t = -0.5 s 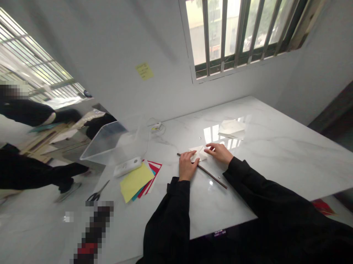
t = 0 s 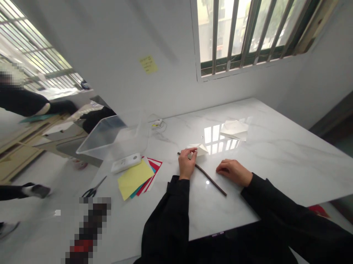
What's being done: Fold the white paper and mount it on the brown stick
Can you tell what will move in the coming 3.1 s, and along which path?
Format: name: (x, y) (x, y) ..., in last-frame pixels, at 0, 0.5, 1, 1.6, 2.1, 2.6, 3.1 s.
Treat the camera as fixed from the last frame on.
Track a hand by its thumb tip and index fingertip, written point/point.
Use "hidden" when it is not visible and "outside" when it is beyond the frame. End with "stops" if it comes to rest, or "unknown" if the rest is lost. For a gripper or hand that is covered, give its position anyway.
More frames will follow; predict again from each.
folded white paper: (199, 150) (191, 154) (195, 156) (200, 153) (200, 158) (197, 156) (198, 150)
left hand: (197, 152)/(196, 149) (179, 148)/(176, 148) (185, 148)/(183, 149) (191, 149)/(187, 149) (195, 154)/(194, 150) (191, 153)/(189, 147) (187, 151)/(185, 144)
right hand: (218, 171)/(216, 174) (205, 141)/(204, 142) (199, 158)/(202, 158) (204, 147)/(206, 150) (207, 154)/(202, 151) (206, 150)/(206, 142) (209, 142)/(209, 143)

